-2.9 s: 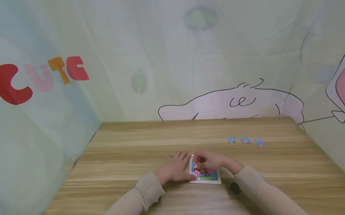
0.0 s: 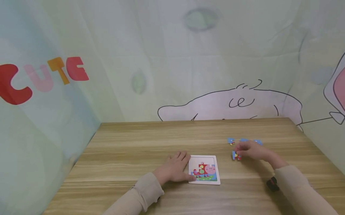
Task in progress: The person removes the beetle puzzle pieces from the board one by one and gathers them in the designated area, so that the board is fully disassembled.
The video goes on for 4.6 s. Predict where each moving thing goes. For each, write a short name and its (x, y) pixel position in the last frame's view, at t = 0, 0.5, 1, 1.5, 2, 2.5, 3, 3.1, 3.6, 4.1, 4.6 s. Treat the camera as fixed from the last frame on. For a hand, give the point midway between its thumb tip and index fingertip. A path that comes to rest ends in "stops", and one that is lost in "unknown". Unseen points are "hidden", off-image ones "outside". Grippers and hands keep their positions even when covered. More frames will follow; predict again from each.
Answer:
right hand: (228, 152) (228, 154) (228, 154) (228, 154) (223, 151) (213, 152) (204, 155) (202, 156) (196, 163) (195, 166) (195, 168)

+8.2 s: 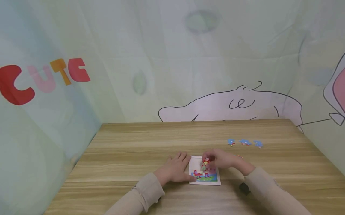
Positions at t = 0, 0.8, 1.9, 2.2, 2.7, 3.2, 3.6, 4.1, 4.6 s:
red puzzle piece with yellow spots: (205, 163) (230, 156) (252, 156) stops
right hand: (198, 164) (221, 156) (244, 157) (244, 156) (242, 156) (242, 154) (235, 150) (224, 151) (212, 157)

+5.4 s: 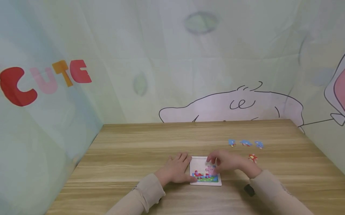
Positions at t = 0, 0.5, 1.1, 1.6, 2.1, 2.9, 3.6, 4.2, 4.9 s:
pink puzzle piece: (211, 170) (211, 169) (211, 170) (211, 169) (211, 170) (212, 169) (214, 167) (232, 160) (254, 155)
right hand: (202, 167) (203, 169) (203, 170) (203, 170) (204, 170) (205, 169) (209, 166) (225, 158) (246, 152)

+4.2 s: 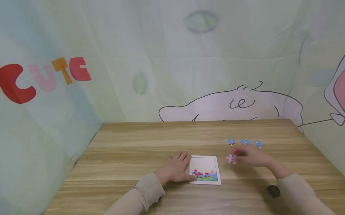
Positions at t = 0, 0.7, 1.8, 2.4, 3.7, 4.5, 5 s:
pink puzzle piece: (231, 159) (253, 155) (266, 158) stops
right hand: (224, 157) (245, 152) (259, 154) (259, 155) (238, 147) (198, 163) (190, 171)

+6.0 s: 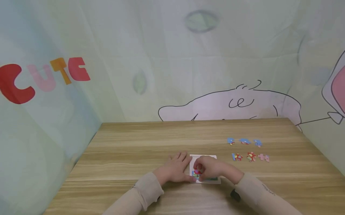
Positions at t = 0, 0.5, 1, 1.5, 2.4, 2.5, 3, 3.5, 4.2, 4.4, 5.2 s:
blue and magenta corner puzzle piece: (196, 174) (196, 174) (197, 173) (197, 173) (198, 172) (198, 172) (201, 172) (219, 172) (238, 174) (241, 175) (243, 175)
right hand: (191, 174) (191, 173) (191, 171) (191, 168) (191, 168) (191, 168) (195, 166) (214, 166) (231, 168) (233, 169) (234, 170)

